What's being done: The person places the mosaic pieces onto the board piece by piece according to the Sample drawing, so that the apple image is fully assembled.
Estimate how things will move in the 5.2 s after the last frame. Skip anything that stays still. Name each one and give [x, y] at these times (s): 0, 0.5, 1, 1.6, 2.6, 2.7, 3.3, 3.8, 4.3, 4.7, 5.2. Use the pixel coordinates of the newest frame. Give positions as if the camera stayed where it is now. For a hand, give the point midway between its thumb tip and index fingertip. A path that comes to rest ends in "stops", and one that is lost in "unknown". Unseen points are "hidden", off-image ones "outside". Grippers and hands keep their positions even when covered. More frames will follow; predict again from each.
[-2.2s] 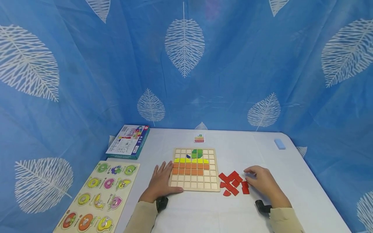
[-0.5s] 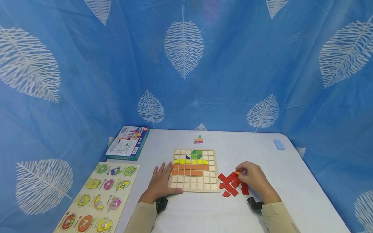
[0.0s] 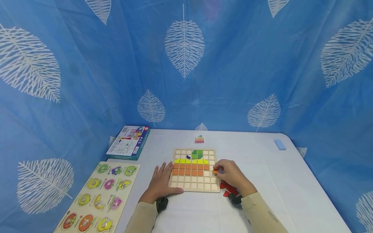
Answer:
orange square tile: [215, 172] [207, 173] stops
red square tile: hidden hidden hidden hidden [222, 176] [222, 176] [223, 174] [215, 173] [196, 175] [182, 176] [174, 178]
right hand: [217, 173] [208, 175] [207, 176] [213, 171] [221, 177] [221, 178] [223, 176] [215, 174] [195, 177] [182, 179] [174, 180]

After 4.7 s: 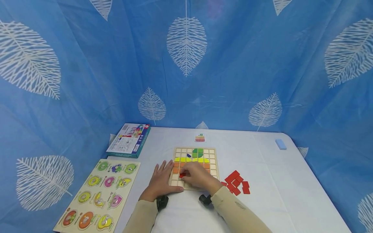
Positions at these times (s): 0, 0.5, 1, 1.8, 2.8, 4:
red square tile: [182, 175] [175, 176] stops
right hand: [182, 177] [174, 179] [174, 179] [219, 168] [236, 176] [230, 173]

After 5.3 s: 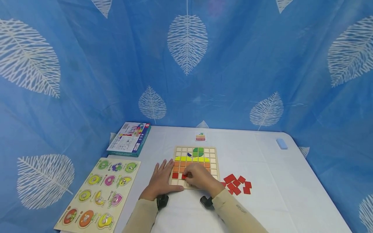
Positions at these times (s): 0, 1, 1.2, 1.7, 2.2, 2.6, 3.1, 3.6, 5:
red square tile: [232, 177] [232, 177] [232, 177] [232, 177] [232, 177] [232, 177] [233, 177] [226, 173] [188, 176]
right hand: [185, 178] [186, 178] [195, 176] [228, 171] [232, 178] [233, 179] [233, 179] [227, 175] [188, 178]

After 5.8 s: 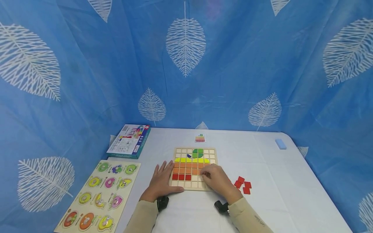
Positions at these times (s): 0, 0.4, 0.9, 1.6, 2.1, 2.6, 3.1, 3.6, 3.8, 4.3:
red square tile: [227, 181] [227, 181] [226, 180] [227, 180] [228, 180] [221, 175] [199, 177] [195, 177] stops
right hand: [203, 176] [226, 172] [229, 181] [229, 182] [229, 182] [222, 177] [200, 178] [195, 179] [195, 179] [214, 174]

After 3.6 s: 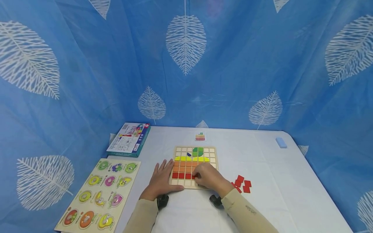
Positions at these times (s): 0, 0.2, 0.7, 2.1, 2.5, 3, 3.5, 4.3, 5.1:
red square tile: [240, 179] [240, 179] hidden [240, 178] [239, 176] [233, 176] [212, 175] [201, 176] [201, 177]
right hand: [195, 178] [195, 178] [214, 173] [241, 180] [241, 179] [233, 177] [213, 176] [201, 178] [224, 173]

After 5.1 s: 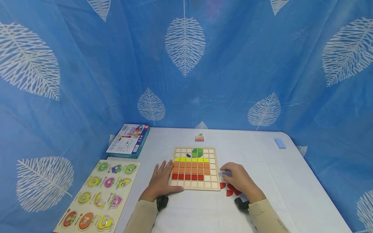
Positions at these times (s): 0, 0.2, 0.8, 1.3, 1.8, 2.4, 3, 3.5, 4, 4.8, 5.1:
red square tile: hidden hidden [247, 184] [246, 183] [240, 180] [221, 178] [208, 176] stops
right hand: [223, 174] [235, 174] [246, 186] [247, 184] [240, 182] [220, 179] [207, 178] [206, 179] [212, 178] [228, 182] [224, 185]

